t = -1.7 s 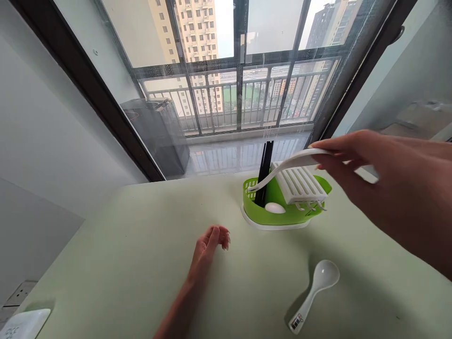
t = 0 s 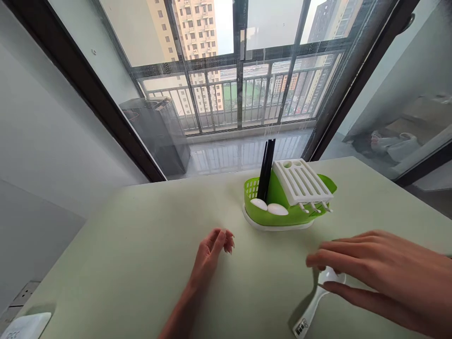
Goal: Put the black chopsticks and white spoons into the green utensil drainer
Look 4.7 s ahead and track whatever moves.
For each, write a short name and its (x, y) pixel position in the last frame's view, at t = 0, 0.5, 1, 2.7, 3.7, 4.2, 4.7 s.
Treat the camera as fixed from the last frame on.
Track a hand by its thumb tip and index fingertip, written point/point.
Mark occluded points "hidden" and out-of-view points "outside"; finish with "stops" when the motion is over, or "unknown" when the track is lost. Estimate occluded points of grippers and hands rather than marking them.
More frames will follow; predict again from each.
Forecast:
white spoon: (318, 297) (318, 297) hidden (323, 154) (250, 185) (249, 192) (248, 193)
left hand: (225, 231)/(233, 241) (225, 230)/(233, 241) (225, 230)/(234, 240) (229, 237)/(242, 238) (244, 248)/(250, 249) stops

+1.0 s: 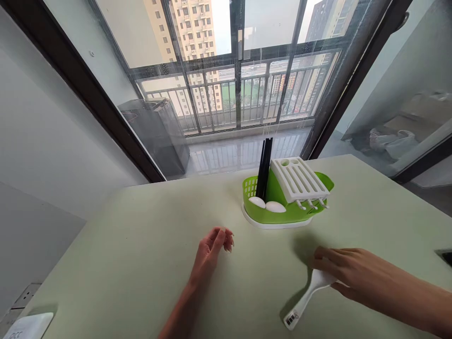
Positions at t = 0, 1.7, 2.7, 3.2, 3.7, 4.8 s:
white spoon: hidden (312, 151) (247, 184) (247, 190) stops
green utensil drainer: (286, 199) (286, 199) (286, 199) (286, 199) (281, 201) (333, 175)
left hand: (224, 229)/(233, 239) (228, 236)/(241, 236) (243, 246)/(249, 248) stops

